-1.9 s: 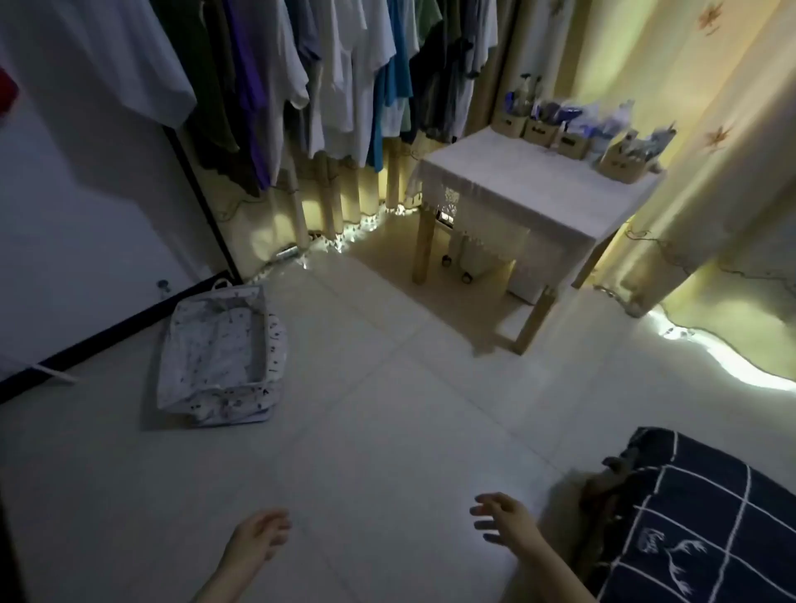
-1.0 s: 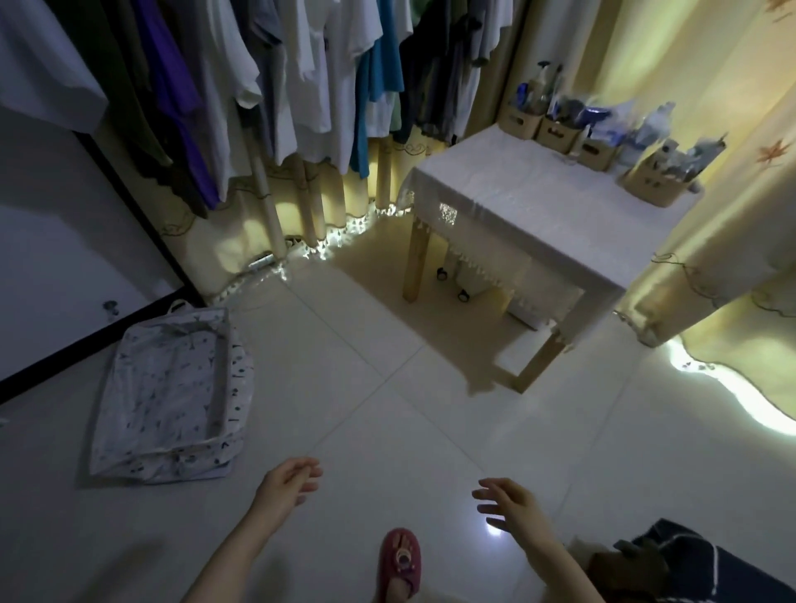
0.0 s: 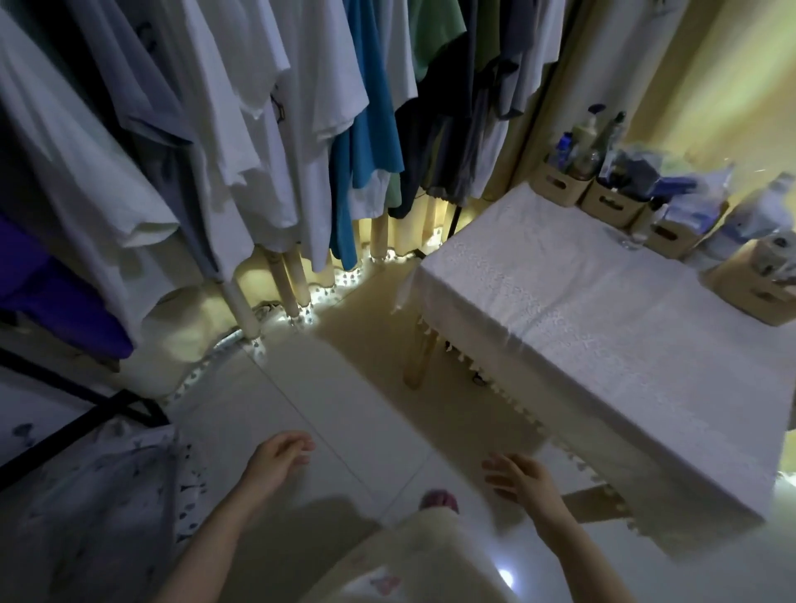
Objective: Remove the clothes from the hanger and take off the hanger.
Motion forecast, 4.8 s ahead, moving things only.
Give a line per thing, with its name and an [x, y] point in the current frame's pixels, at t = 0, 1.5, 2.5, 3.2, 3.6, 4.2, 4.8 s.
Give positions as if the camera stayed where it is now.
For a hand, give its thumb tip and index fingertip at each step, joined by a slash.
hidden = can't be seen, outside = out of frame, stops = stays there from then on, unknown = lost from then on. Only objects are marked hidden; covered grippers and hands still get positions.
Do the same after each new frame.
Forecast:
bunch of white and teal shirts on hangers: [261, 131] [261, 131] [262, 100] [229, 108] [255, 117] [260, 126] [265, 97]
left hand: [295, 447]/[306, 445] outside outside outside outside outside outside
right hand: [496, 457]/[487, 462] outside outside outside outside outside outside

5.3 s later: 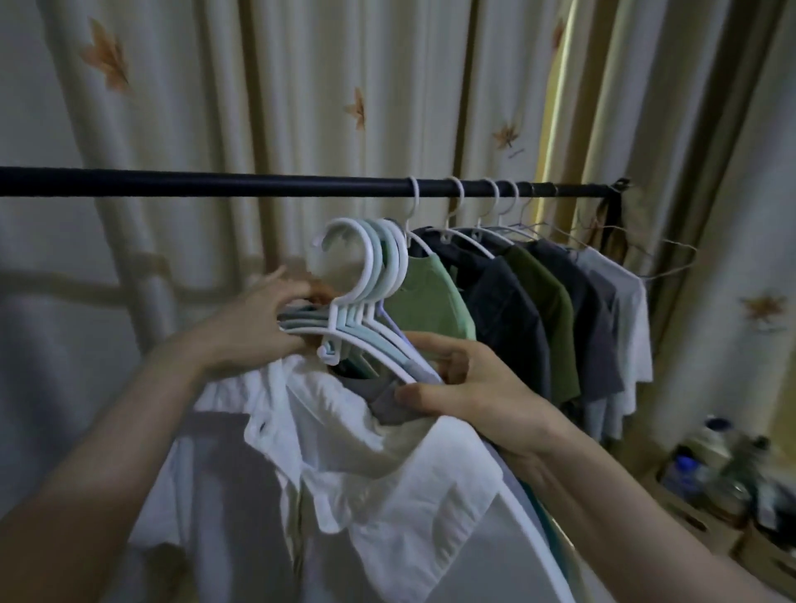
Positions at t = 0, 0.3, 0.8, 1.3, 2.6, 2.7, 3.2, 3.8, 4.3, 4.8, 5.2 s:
bunch of white and teal shirts on hangers: [361, 491] [583, 555] outside outside hidden hidden hidden hidden hidden hidden hidden
bunch of green and dark shirts: [516, 329] [516, 329] [516, 329] [516, 329] [550, 342] [545, 340] [571, 328] [571, 314] [522, 310] [530, 291] [577, 306]
white plastic hanger: [409, 234] [409, 234] hidden hidden [401, 230] [401, 229] [473, 225] [495, 224] [482, 228] [493, 219] [542, 254]
white plastic hanger: [448, 230] [448, 230] [448, 230] [448, 230] [448, 230] [448, 230] [484, 225] [506, 223] [490, 227] [502, 218] [551, 252]
white plastic hanger: [479, 229] [479, 229] [479, 229] [479, 229] [479, 229] [479, 229] [490, 225] [510, 223] [495, 228] [508, 218] [557, 251]
white plastic hanger: [500, 228] [500, 228] [500, 228] [500, 228] [500, 228] [500, 228] [502, 224] [514, 222] [500, 228] [513, 218] [563, 250]
left hand: [323, 339]/[342, 299] [545, 354]/[547, 345] outside outside [482, 289]/[430, 252] [474, 291]/[437, 258] [527, 278]/[503, 251] [542, 258]/[525, 248] [471, 249]/[464, 228] [487, 215]/[495, 213] [527, 250]/[544, 243]
right hand: [396, 399]/[377, 348] [680, 437]/[635, 382] outside outside [586, 282]/[582, 265] [583, 282]/[573, 267] [594, 247]/[599, 234] [554, 220]/[549, 223] [510, 248]/[524, 225] [531, 238]/[536, 207] [584, 277]/[587, 239]

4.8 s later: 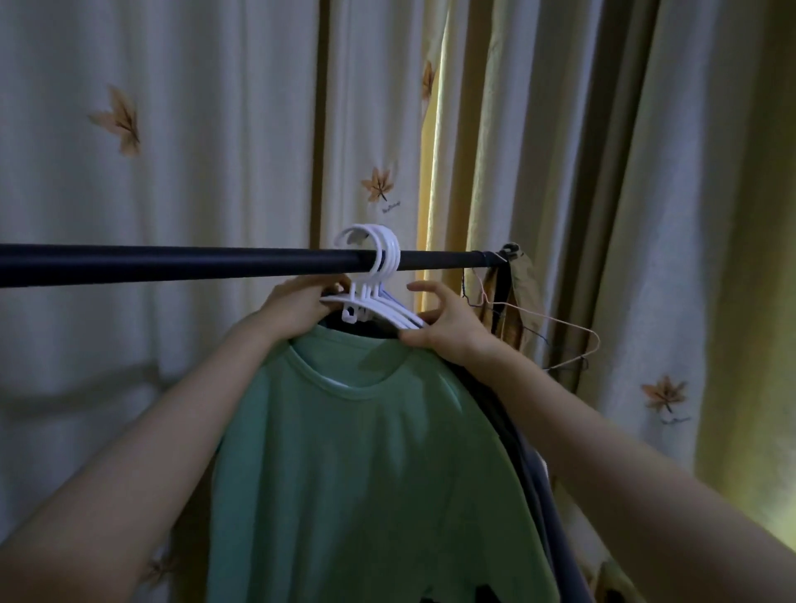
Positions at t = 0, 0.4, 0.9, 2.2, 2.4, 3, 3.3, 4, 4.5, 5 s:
bunch of green and dark shirts: [386, 472] [441, 526] [476, 556] outside outside outside outside outside outside outside
white plastic hanger: [352, 300] [420, 360] [593, 292] outside outside outside outside outside outside outside
white plastic hanger: [363, 300] [432, 357] [613, 284] outside outside outside stops
white plastic hanger: [373, 298] [443, 356] [655, 288] hidden hidden hidden hidden hidden hidden hidden
white plastic hanger: [381, 297] [451, 354] [691, 292] hidden hidden hidden hidden hidden hidden hidden
left hand: [340, 295]/[352, 291] [396, 353]/[420, 343] [537, 280]/[532, 246] outside outside outside outside outside outside outside
right hand: [398, 339]/[405, 289] [479, 415]/[479, 346] outside/[771, 301] outside outside outside outside outside outside outside

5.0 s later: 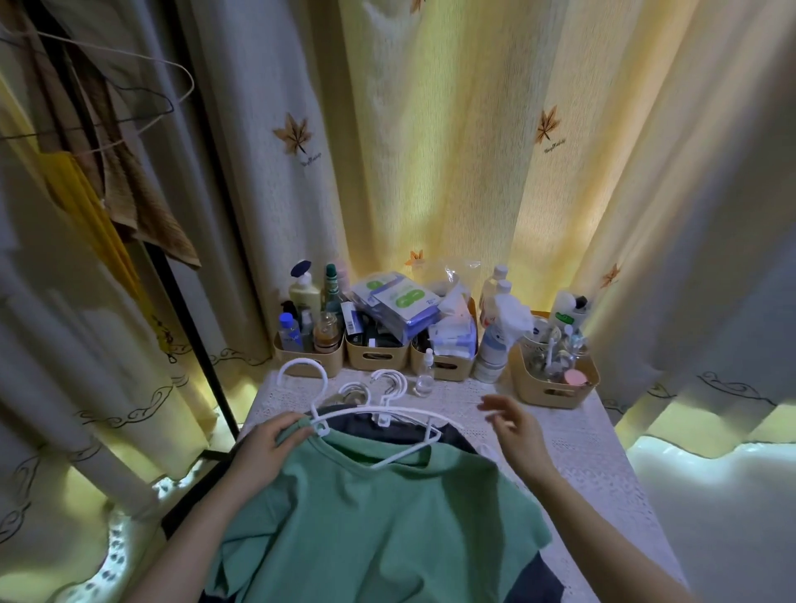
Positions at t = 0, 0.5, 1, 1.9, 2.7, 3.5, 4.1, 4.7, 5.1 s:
bunch of green and dark shirts: [379, 522] [393, 524] [390, 531] [395, 521] [398, 535] [389, 521] [381, 533] [370, 520] [370, 516]
white plastic hanger: [321, 419] [396, 414] [563, 405] [532, 447] [541, 412] [548, 381] [536, 381] stops
white plastic hanger: [384, 412] [384, 412] [384, 412] [384, 412] [384, 412] [384, 412] [384, 412] [380, 421] [350, 419]
left hand: [312, 430]/[319, 426] [368, 439]/[371, 436] [351, 453]/[358, 450] [341, 453]/[348, 456] [352, 449]/[360, 448] [350, 449]/[355, 454] [361, 524]/[347, 535] [368, 430]/[367, 412] [355, 425]/[349, 424]
right hand: [489, 415]/[478, 403] [441, 419]/[430, 412] [597, 423]/[584, 415] [563, 421]/[549, 416] [552, 421]/[544, 412] [548, 384]/[552, 386] [439, 417]/[434, 417] [423, 433]/[419, 426] [442, 444]/[443, 443]

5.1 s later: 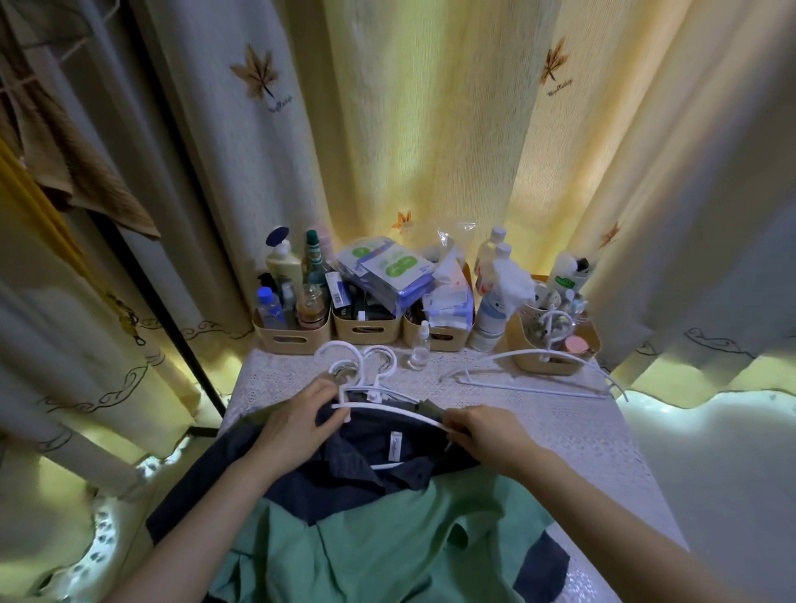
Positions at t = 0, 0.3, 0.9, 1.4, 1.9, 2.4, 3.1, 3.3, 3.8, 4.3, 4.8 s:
bunch of green and dark shirts: [373, 510] [373, 511] [373, 511] [385, 503] [385, 490] [382, 494] [373, 509] [363, 509] [365, 509] [368, 509] [371, 502]
white plastic hanger: [345, 405] [335, 402] [406, 388] [485, 372] [563, 356] [548, 359] [543, 381] stops
white plastic hanger: [374, 390] [374, 390] [374, 390] [374, 390] [374, 390] [374, 390] [374, 389] [373, 393] [397, 389] [444, 370] [536, 295]
left hand: [351, 413]/[344, 412] [337, 381]/[339, 403] [360, 430]/[367, 412] [378, 425]/[384, 402] [363, 418]/[368, 401] [367, 415]/[371, 399] [327, 398]/[318, 383] [305, 403]/[296, 397] [292, 394]/[299, 398] [297, 429]/[302, 435] [335, 429]/[341, 442]
right hand: [445, 427]/[446, 424] [450, 434]/[454, 424] [543, 423]/[524, 418] [487, 367]/[483, 374] [560, 356]/[561, 357] [542, 360]/[546, 362] [417, 400]/[412, 398] [411, 403]/[409, 396] [394, 381]/[393, 395] [448, 366]/[439, 382] [533, 290]/[520, 302]

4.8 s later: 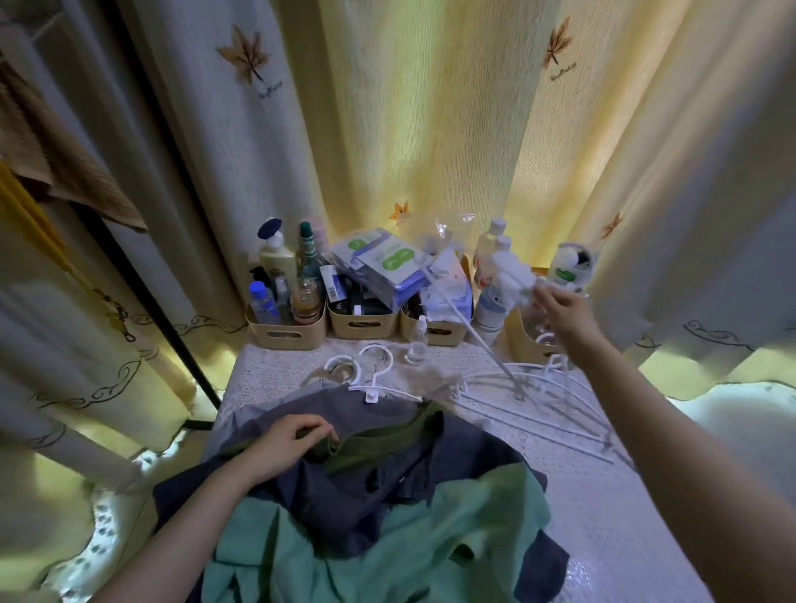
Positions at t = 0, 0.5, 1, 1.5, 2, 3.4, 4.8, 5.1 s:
bunch of green and dark shirts: [367, 504] [370, 508] [365, 504] [361, 508] [359, 519] [365, 529] stops
white plastic hanger: [537, 291] [549, 386] [538, 393] stops
white plastic hanger: [372, 388] [372, 388] [375, 386] [358, 397] [342, 388] [348, 389] [339, 394] [339, 397]
left hand: [329, 429]/[335, 443] [320, 421]/[323, 422] [334, 394]/[326, 403] [341, 399]/[346, 398] [321, 392]/[327, 391] [332, 393]/[335, 384] [334, 405]/[332, 387] [312, 414]/[321, 397]
right hand: [534, 286]/[521, 298] [548, 383]/[550, 397] [389, 391]/[389, 391] [373, 414]/[385, 404] [442, 418]/[445, 414] [448, 399]/[454, 421] [459, 411]/[459, 426] [447, 405]/[445, 416]

